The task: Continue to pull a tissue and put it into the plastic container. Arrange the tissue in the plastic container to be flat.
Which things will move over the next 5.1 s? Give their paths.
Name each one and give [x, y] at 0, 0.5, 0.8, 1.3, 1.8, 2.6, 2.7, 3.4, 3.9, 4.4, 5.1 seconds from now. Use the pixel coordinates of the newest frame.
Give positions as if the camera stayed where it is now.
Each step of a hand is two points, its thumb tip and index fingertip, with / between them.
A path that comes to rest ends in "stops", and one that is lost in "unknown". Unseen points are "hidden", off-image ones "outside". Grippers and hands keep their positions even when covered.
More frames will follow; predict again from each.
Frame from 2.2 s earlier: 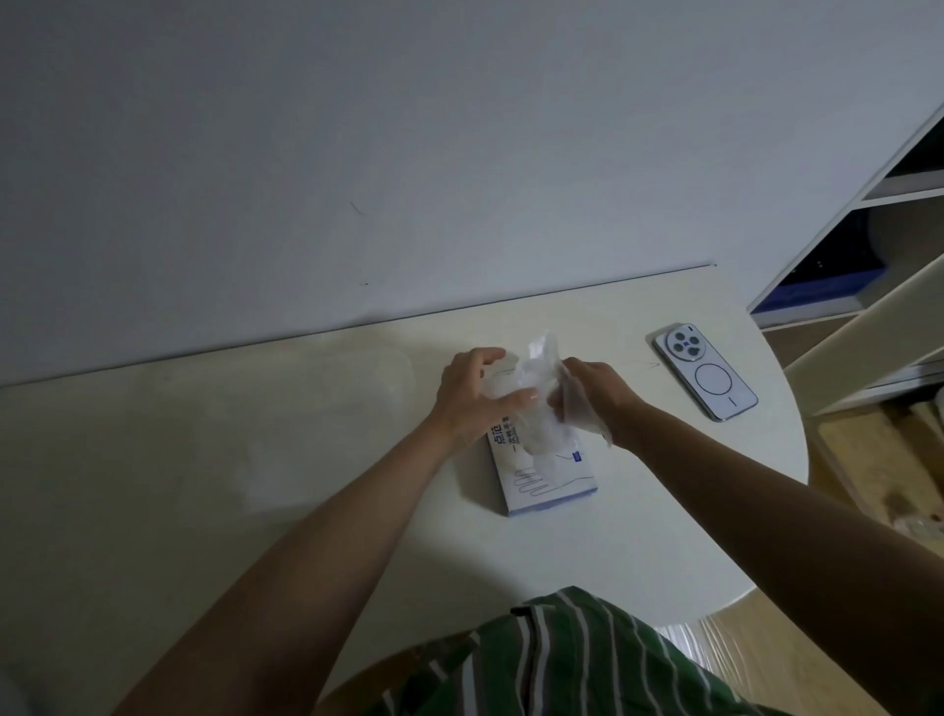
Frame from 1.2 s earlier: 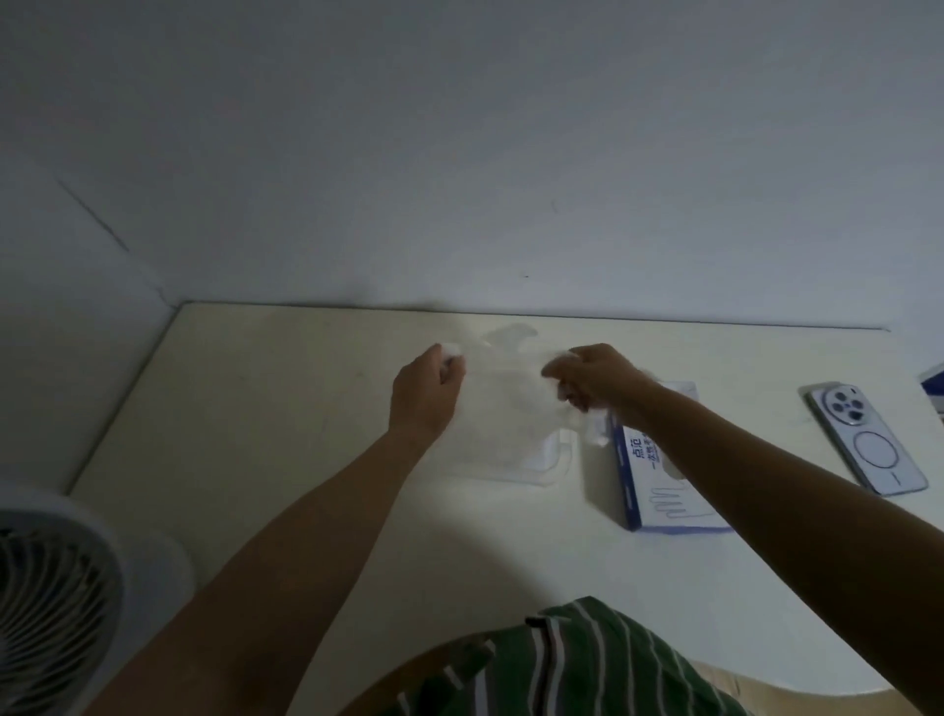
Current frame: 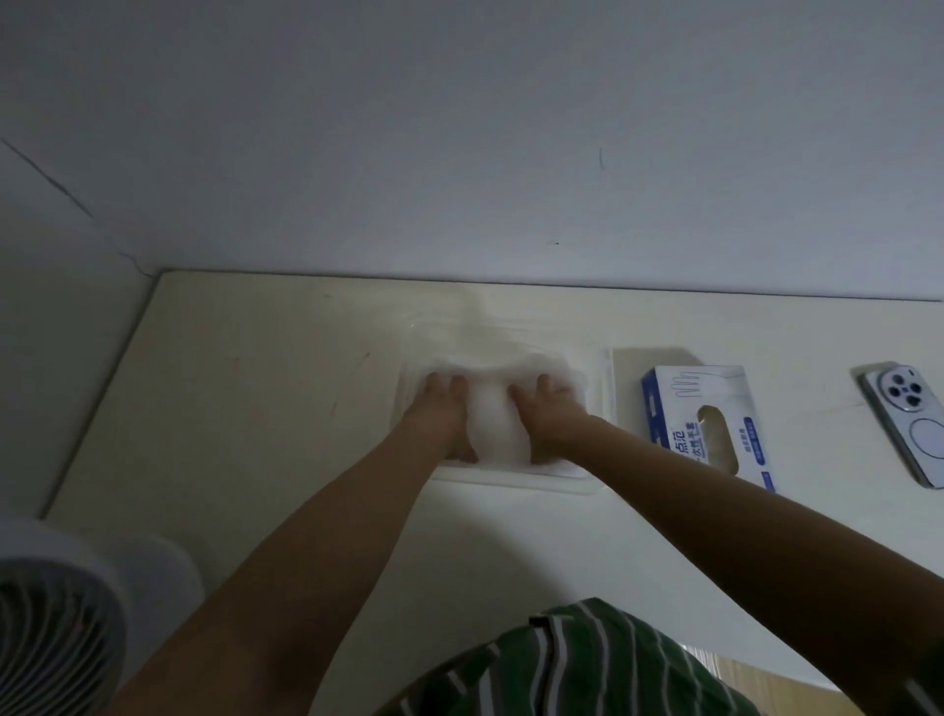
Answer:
thin translucent plastic glove: [496, 413] [499, 418] [552, 427] [552, 427] [552, 427] [552, 427] [552, 427] [552, 427] [552, 427] [552, 427] hidden
thin translucent plastic glove: hidden hidden hidden hidden [756, 441] [752, 445] [760, 443] [828, 419] [810, 434] [793, 405] [605, 420]
left hand: [473, 461]/[459, 382] [470, 452]/[458, 398] [531, 350]/[523, 352] [705, 445]/[691, 441] [698, 449]/[684, 430] [701, 459]/[683, 426] [700, 455]/[682, 426] [693, 458]/[675, 423] [778, 456]/[728, 364] [706, 335]/[694, 331] [555, 335]/[559, 344]
right hand: [526, 449]/[515, 378] [524, 446]/[516, 380] [563, 354]/[553, 345] [716, 454]/[712, 437] [726, 400]/[724, 403] [713, 417]/[710, 415] [723, 412]/[723, 412] [835, 347]/[822, 367] [790, 384]/[784, 409] [758, 390]/[737, 385] [617, 359]/[584, 355]

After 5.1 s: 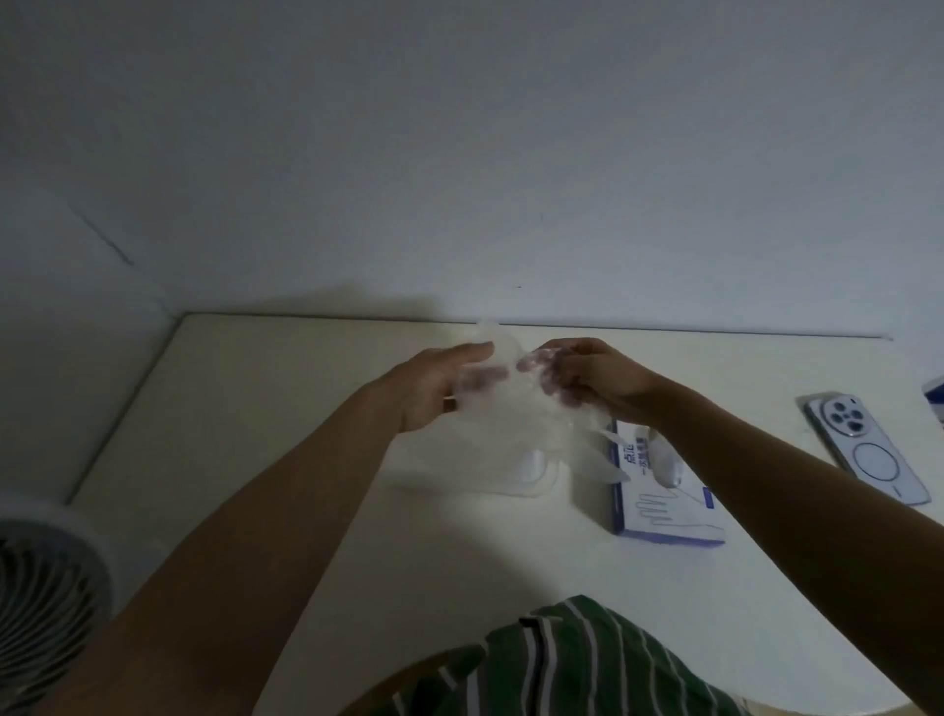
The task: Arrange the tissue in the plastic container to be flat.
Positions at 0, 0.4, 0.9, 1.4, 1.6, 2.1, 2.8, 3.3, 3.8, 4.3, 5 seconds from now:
thin translucent plastic glove: [516, 410] [452, 414] [460, 388] [449, 425] [452, 431] [455, 431] [470, 431] stops
thin translucent plastic glove: [665, 459] [665, 459] [665, 459] [665, 459] [665, 459] [665, 459] [665, 459] [663, 460] [667, 457] [676, 455] [715, 473]
left hand: [492, 351]/[503, 362] [418, 363]/[417, 370] [403, 364]/[397, 374] [404, 382]/[403, 366] [438, 391]/[450, 377] [444, 474]/[435, 404] [449, 392]/[448, 386] [647, 429]/[644, 427] [672, 478]/[644, 442] [652, 456]/[651, 454] [676, 459]/[668, 443]
right hand: [553, 376]/[523, 372] [490, 357]/[484, 366] [525, 312]/[539, 290] [462, 450]/[457, 406] [466, 452]/[455, 395] [487, 441]/[468, 399] [481, 391]/[474, 384] [657, 434]/[690, 453] [675, 434]/[684, 452] [682, 439]/[695, 451] [739, 422]/[746, 438]

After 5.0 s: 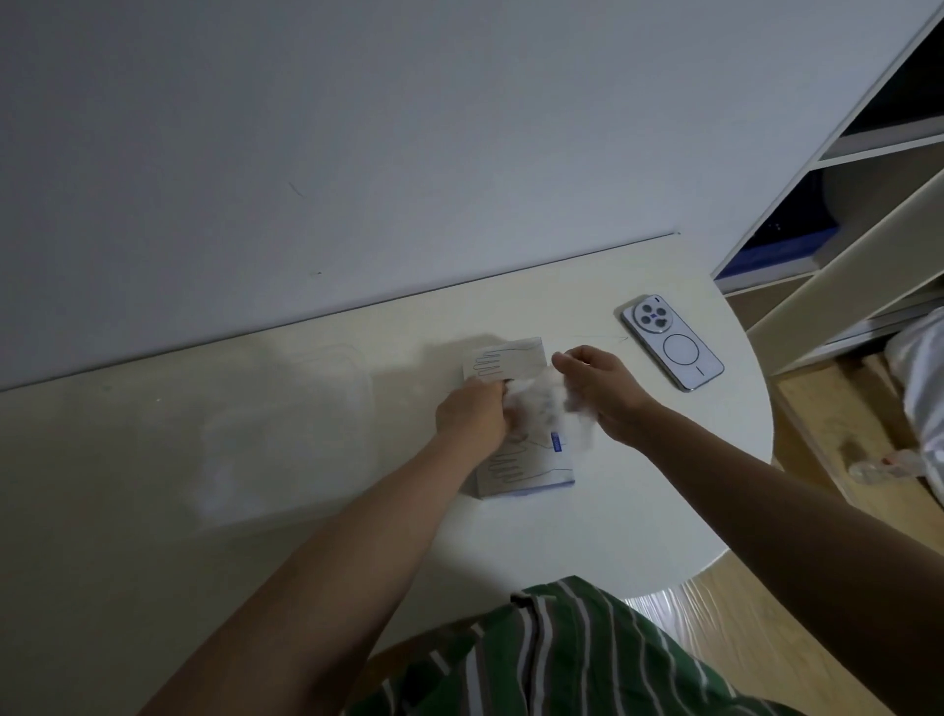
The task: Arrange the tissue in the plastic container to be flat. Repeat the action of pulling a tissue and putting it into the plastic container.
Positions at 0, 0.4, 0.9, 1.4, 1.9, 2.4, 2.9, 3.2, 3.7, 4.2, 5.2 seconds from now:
thin translucent plastic glove: [546, 410] [593, 364] [536, 370] [409, 363] [273, 450] [264, 461] [287, 456] [289, 457] [271, 464] stops
thin translucent plastic glove: hidden hidden hidden [506, 397] [506, 397] [506, 397] [506, 397] [506, 397] [506, 397] [530, 401] [550, 406]
left hand: [511, 408]/[505, 393] [515, 411]/[505, 392] [486, 326]/[489, 371] [419, 403]/[389, 337] [233, 431]/[250, 439] [236, 431]/[240, 410] [287, 476]/[261, 427] [276, 510]/[256, 422] [290, 366]/[290, 370] [524, 405]/[512, 384] [516, 406]/[503, 409]
right hand: [553, 357]/[560, 371] [623, 313]/[600, 327] [581, 299]/[568, 311] [425, 308]/[422, 321] [291, 391]/[285, 381] [289, 482]/[272, 437] [323, 485]/[323, 409] [321, 489]/[327, 402] [331, 364]/[330, 367] [533, 392]/[548, 390] [547, 360]/[557, 375]

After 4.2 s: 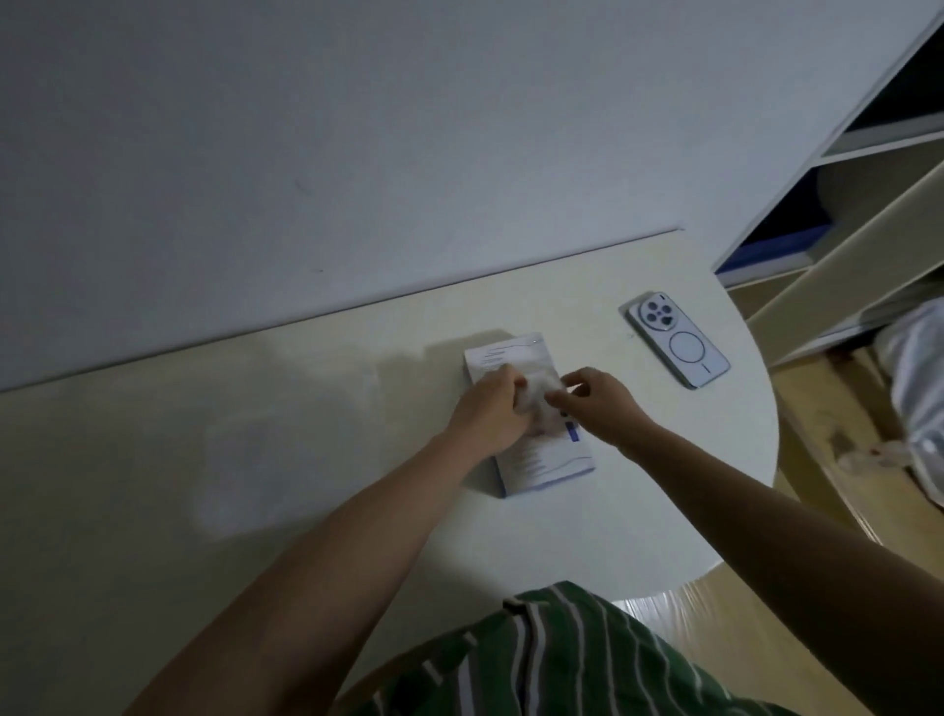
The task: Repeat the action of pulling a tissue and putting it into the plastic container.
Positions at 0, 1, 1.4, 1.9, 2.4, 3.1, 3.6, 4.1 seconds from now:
thin translucent plastic glove: [540, 402] [564, 406] [591, 321] [486, 379] [358, 421] [263, 441] [270, 446] [291, 451]
left hand: [536, 406]/[522, 384] [527, 407]/[513, 410] [525, 388]/[513, 386] [449, 346]/[452, 359] [340, 413]/[341, 395] [218, 386]/[228, 403] [209, 411]/[227, 409] [198, 415]/[218, 420]
right hand: [544, 393]/[558, 389] [559, 360]/[569, 375] [602, 327]/[613, 330] [494, 355]/[516, 351] [392, 359]/[399, 321] [317, 428]/[322, 359] [322, 384]/[322, 342] [323, 353]/[312, 308]

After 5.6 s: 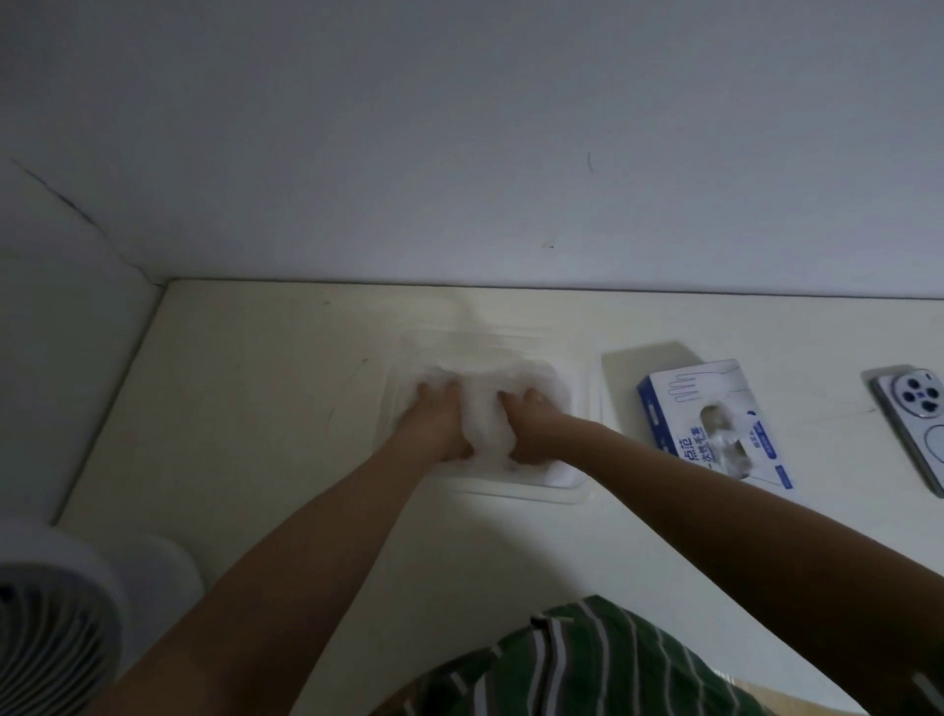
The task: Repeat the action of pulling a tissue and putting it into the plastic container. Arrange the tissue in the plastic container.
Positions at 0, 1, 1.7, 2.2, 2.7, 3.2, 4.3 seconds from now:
white and blue cardboard box: [717, 435] [724, 456] [747, 459] [751, 459] [751, 459] [740, 458] [737, 449]
thin translucent plastic glove: [488, 421] [506, 430] [506, 430] [506, 430] [506, 430] [506, 430] hidden
thin translucent plastic glove: [724, 438] [741, 447] [768, 457] [763, 438] [762, 439] [753, 421] [558, 407]
left hand: [469, 450]/[453, 384] [714, 449]/[691, 421] [738, 437]/[713, 435] [720, 421]/[714, 434] [707, 419]/[719, 425] [703, 391]/[732, 404] [541, 327]/[543, 345]
right hand: [503, 453]/[499, 387] [740, 417]/[737, 428] [729, 428]/[748, 452] [765, 429]/[761, 427] [752, 441]/[778, 449] [746, 451]/[747, 460] [589, 376]/[590, 381]

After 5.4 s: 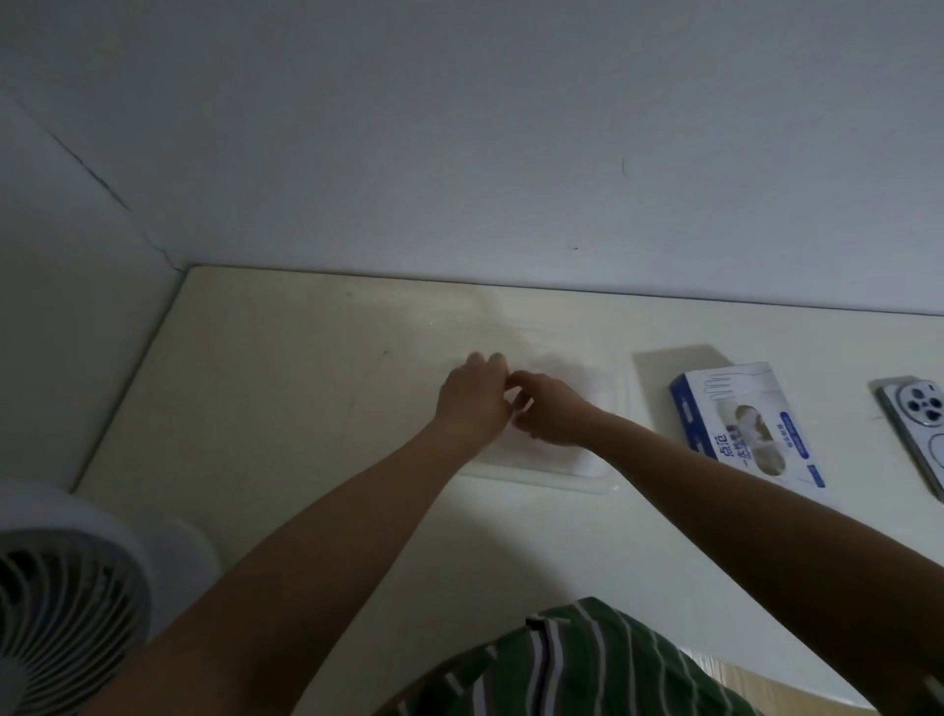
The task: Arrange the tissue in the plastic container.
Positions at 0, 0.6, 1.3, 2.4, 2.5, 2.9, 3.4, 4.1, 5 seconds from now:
thin translucent plastic glove: [512, 421] [507, 416] [493, 417] [493, 417] [493, 417] hidden hidden hidden hidden
thin translucent plastic glove: [758, 438] [758, 438] [758, 438] [817, 424] [778, 408] [689, 408] [565, 402] [531, 410] [510, 416]
left hand: [503, 389]/[499, 367] [484, 455]/[474, 372] [724, 384]/[718, 386] [877, 423]/[817, 402] [834, 431]/[801, 386] [656, 377]/[691, 378] [527, 346]/[507, 367] [465, 367]/[466, 373] [498, 439]/[479, 367]
right hand: [518, 418]/[500, 387] [520, 443]/[530, 383] [746, 395]/[747, 397] [834, 359]/[803, 379] [821, 348]/[763, 370] [716, 363]/[716, 320] [602, 347]/[607, 370] [539, 386]/[520, 382] [514, 438]/[519, 380]

